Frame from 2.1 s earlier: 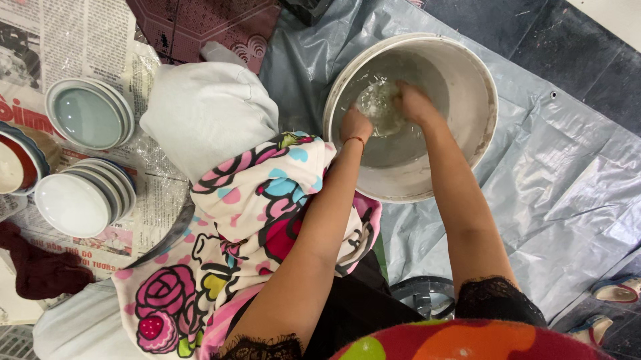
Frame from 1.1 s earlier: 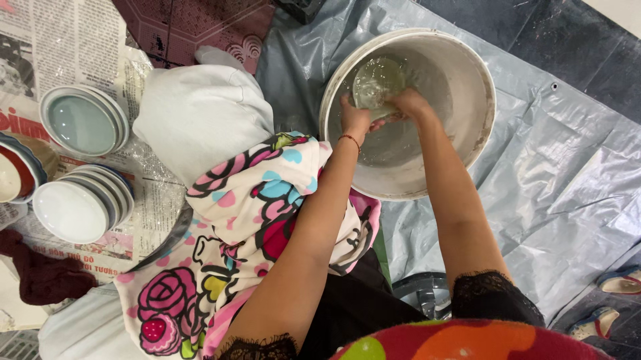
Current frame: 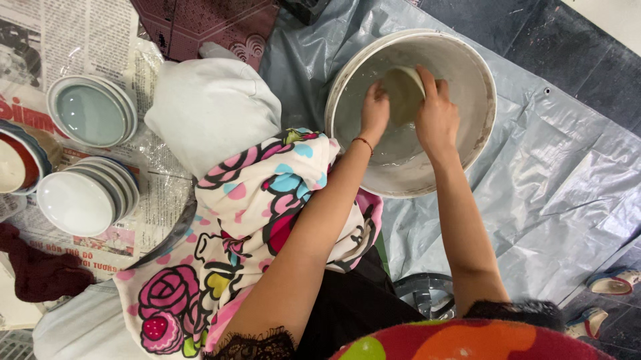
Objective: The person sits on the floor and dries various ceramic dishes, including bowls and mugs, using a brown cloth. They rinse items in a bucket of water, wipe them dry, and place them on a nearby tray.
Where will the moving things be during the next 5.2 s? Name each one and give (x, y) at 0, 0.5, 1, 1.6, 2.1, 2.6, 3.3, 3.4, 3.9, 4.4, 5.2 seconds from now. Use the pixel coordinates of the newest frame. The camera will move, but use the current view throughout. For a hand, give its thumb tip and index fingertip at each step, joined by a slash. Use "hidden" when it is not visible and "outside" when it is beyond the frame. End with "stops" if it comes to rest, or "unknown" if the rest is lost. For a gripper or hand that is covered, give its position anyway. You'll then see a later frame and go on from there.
pale green spouted bowl: (404, 95) (416, 122) (462, 138) (148, 320) outside (143, 318) outside (189, 347) (148, 331) (212, 285) (117, 335)
brown cloth: (42, 271) (42, 271) (42, 271) (42, 271) (121, 279) (150, 195) (161, 278) (177, 265) (179, 231) (164, 255) (158, 264)
left hand: (383, 91)/(380, 79) (408, 91)/(416, 97) (442, 167)/(440, 131) outside (84, 357)/(80, 348) (162, 306)/(158, 283) outside/(168, 331) (193, 340)/(194, 313) (106, 356)/(108, 337) (155, 314)/(117, 307) outside/(110, 331)
right hand: (428, 101)/(420, 67) (436, 132)/(440, 104) (452, 145)/(440, 133) (174, 347)/(175, 319) (144, 359)/outside (134, 347)/(142, 336) outside outside/(136, 347) (161, 312)/(129, 294) (225, 281)/(201, 257) outside/(91, 335)

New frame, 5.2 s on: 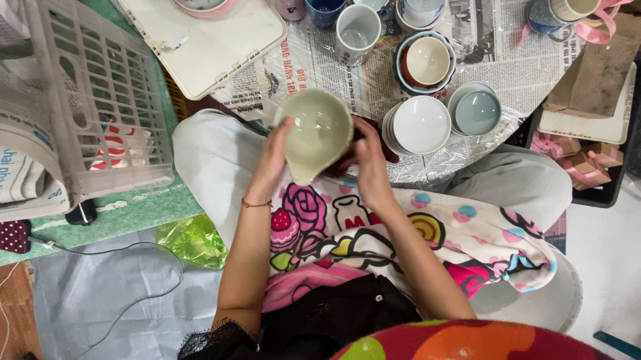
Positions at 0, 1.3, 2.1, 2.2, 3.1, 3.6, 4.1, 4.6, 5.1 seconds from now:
pale green spouted bowl: (316, 132) (318, 145) (350, 139) (328, 133) (355, 147) (348, 159) (358, 137) (351, 168) (357, 202)
brown cloth: (363, 145) (395, 149) (336, 161) (347, 154) (329, 182) (413, 179) (333, 166) (413, 179) (419, 195)
left hand: (286, 121)/(298, 118) (297, 116)/(333, 111) (310, 148)/(339, 126) (309, 148)/(341, 116) (314, 128)/(357, 132) (314, 126)/(358, 128) (317, 136)/(345, 138) (319, 137)/(358, 135) (332, 179)/(390, 147)
right hand: (359, 141)/(351, 124) (367, 182)/(368, 165) (336, 161)/(335, 160) (341, 160)/(340, 155) (324, 222)/(313, 198) (402, 193)/(415, 173) (328, 180)/(333, 150) (389, 205)/(405, 176) (386, 196)/(403, 179)

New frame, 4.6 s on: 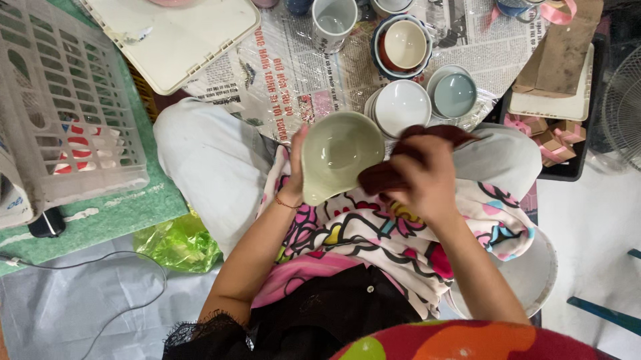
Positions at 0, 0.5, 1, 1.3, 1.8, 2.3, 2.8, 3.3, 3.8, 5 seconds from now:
pale green spouted bowl: (340, 155) (349, 189) (345, 227) (353, 244) (382, 202) (379, 181) (354, 201) (358, 186) (338, 133) outside
brown cloth: (406, 162) (411, 179) (400, 218) (404, 227) (433, 196) (411, 207) (385, 189) (426, 176) (364, 175) (288, 80)
left hand: (306, 125)/(346, 121) (325, 166)/(380, 132) (367, 169)/(375, 178) (374, 173)/(367, 180) (302, 177)/(332, 168) (359, 218)/(371, 217) (347, 216)/(350, 214) (305, 180)/(330, 174) (297, 178)/(311, 162) outside
right hand: (381, 190)/(396, 160) (377, 182)/(394, 164) (372, 227)/(389, 217) (394, 229)/(387, 215) (410, 238)/(416, 231) (367, 235)/(364, 242) (370, 203)/(359, 179) (411, 199)/(406, 156) (314, 208)/(298, 193) outside

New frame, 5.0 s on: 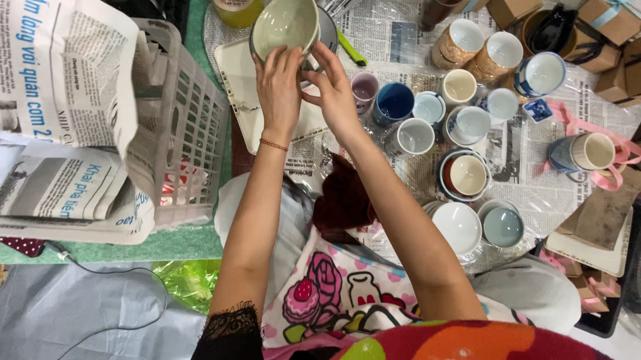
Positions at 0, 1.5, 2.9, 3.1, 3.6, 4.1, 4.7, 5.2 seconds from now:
pale green spouted bowl: (285, 28) (286, 29) (277, 23) (286, 27) (291, 32) (292, 52) (293, 74) (293, 74)
cream mug with dark blue pattern: (311, 60) (320, 46) (362, 5) (351, 10) (345, 17) (309, 28) (299, 31) (297, 35)
left hand: (295, 65)/(297, 45) (274, 44)/(251, 21) (261, 38)/(244, 16) (269, 40)/(254, 18) (274, 39)/(260, 26) (266, 34)/(275, 32) (247, 27)/(264, 29) (253, 26)/(267, 19)
right hand: (316, 75)/(319, 45) (314, 61)/(326, 49) (365, 27)/(354, 38) (359, 30)/(347, 41) (354, 37)/(344, 47) (327, 42)/(322, 56) (318, 45)/(315, 58) (318, 45)/(314, 55)

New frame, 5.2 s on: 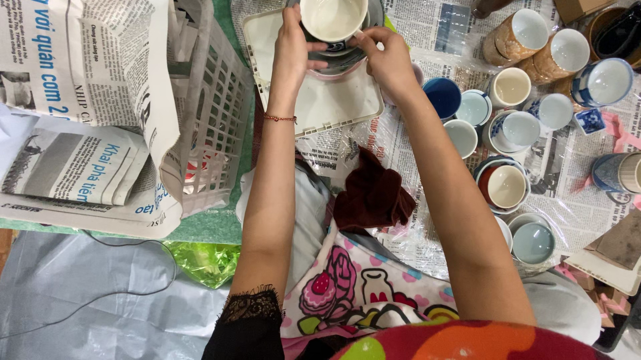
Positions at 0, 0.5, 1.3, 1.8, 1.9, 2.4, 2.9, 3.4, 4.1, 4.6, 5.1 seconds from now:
cream mug with dark blue pattern: (334, 20) (333, 21) (325, 44) (325, 44) (325, 44) (325, 44) (325, 44) (325, 44) (325, 44) hidden hidden
nested cream, red and white bowls: (504, 186) (504, 186) (504, 186) (499, 184) (495, 182) (484, 177) (571, 179) (547, 181) (552, 182) stops
fluted blue-rimmed bowl: (501, 211) (501, 211) (501, 211) (491, 184) (490, 181) (481, 173) (497, 181) (491, 183) (617, 246) outside outside
left hand: (290, 8)/outside (299, 13)/outside (484, 177)/(512, 165) (476, 197)/(491, 170) (475, 195)/(491, 166) (472, 191)/(481, 159) (468, 190)/(467, 159) (464, 187)/(462, 166) (566, 248)/(575, 208) outside outside
right hand: (359, 35)/(354, 45) (361, 40)/(370, 32) (527, 175)/(533, 157) (484, 204)/(529, 170) (478, 200)/(527, 167) (476, 194)/(524, 162) (548, 191)/(627, 168) (534, 196)/(603, 169) (618, 254)/(640, 238) outside outside

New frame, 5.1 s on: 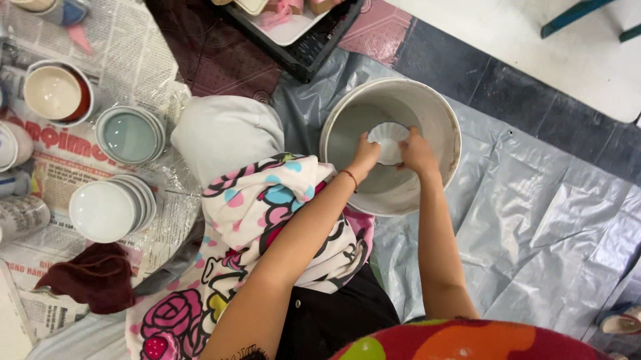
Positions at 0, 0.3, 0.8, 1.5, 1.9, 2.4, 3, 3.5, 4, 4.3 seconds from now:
fluted blue-rimmed bowl: (389, 143) (373, 141) (360, 142) (349, 134) (350, 132) (352, 126) (346, 125) (345, 126) (346, 130) (354, 139)
left hand: (376, 143)/(371, 134) (362, 141)/(356, 132) (359, 140)/(345, 131) (337, 127)/(336, 121) (337, 128)/(336, 117) (337, 124)/(335, 116) (333, 128)/(328, 127) (336, 121)/(331, 122) (347, 124)/(333, 125) (349, 122)/(338, 122)
right hand: (401, 144)/(407, 131) (383, 142)/(387, 135) (361, 138)/(366, 139) (350, 150)/(344, 142) (349, 163)/(344, 141) (360, 151)/(349, 133) (349, 154)/(341, 130) (344, 146)/(344, 139) (354, 112)/(350, 122) (354, 117)/(348, 122)

